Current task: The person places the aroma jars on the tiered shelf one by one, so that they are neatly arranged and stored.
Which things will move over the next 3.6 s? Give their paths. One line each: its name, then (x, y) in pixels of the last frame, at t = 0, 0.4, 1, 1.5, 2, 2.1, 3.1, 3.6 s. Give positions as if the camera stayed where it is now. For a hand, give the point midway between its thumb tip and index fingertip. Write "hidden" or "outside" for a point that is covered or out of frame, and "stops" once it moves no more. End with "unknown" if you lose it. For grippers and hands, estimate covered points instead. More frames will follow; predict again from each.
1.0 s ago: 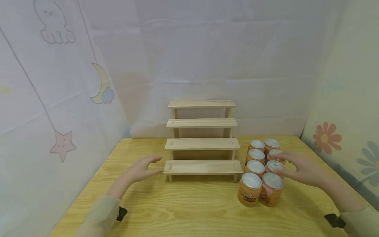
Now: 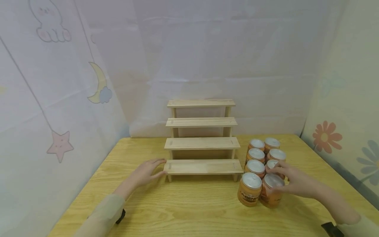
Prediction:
orange aroma jar with silver lid: (272, 190) (272, 191) (273, 193) (274, 196) (277, 173) (274, 168) (232, 117) (214, 101)
right hand: (263, 181) (265, 184) (266, 186) (269, 191) (272, 166) (269, 160) (230, 110) (211, 94)

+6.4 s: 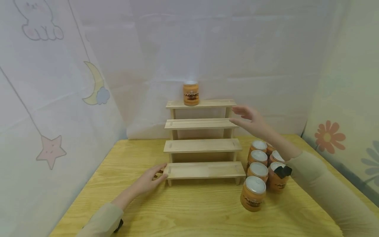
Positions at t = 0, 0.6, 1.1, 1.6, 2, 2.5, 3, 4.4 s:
orange aroma jar with silver lid: (253, 194) (253, 194) (253, 195) (255, 196) (256, 197) (255, 198) (255, 199) (230, 106)
right hand: (227, 114) (242, 154) (248, 181) (248, 187) (248, 189) (251, 192) (249, 192) (226, 98)

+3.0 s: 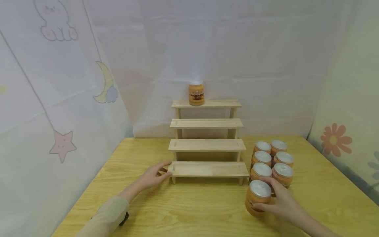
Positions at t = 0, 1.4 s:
orange aroma jar with silver lid: (258, 197) (234, 106)
right hand: (252, 191) (231, 99)

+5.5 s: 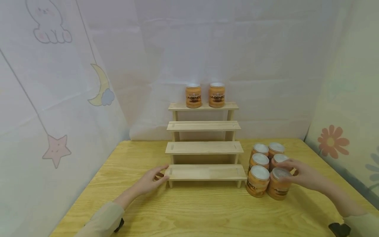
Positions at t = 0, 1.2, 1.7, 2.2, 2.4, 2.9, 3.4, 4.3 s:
orange aroma jar with silver lid: (279, 184) (279, 185) (279, 185) (283, 183) (284, 176) (276, 153) (253, 132) (211, 115)
right hand: (272, 172) (273, 178) (275, 179) (280, 176) (280, 169) (273, 146) (248, 125) (206, 107)

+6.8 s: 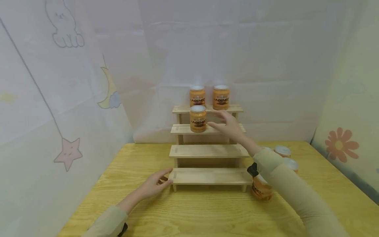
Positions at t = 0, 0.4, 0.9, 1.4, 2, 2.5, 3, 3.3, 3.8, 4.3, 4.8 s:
orange aroma jar with silver lid: (262, 187) (262, 187) (262, 187) (262, 187) (264, 187) (268, 190) (268, 189) (269, 189) (269, 190) (275, 180) (272, 159)
right hand: (205, 117) (224, 128) (242, 146) (255, 166) (258, 176) (264, 178) (264, 180) (262, 181) (263, 181) (270, 171) (267, 149)

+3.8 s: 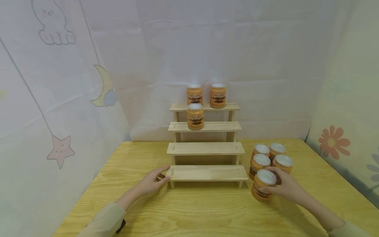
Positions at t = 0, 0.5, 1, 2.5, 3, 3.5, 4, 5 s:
orange aroma jar with silver lid: (264, 185) (269, 176) (266, 155) (225, 119) (221, 117) stops
right hand: (258, 177) (264, 167) (262, 146) (220, 110) (216, 109) (217, 108) (218, 108) (239, 130)

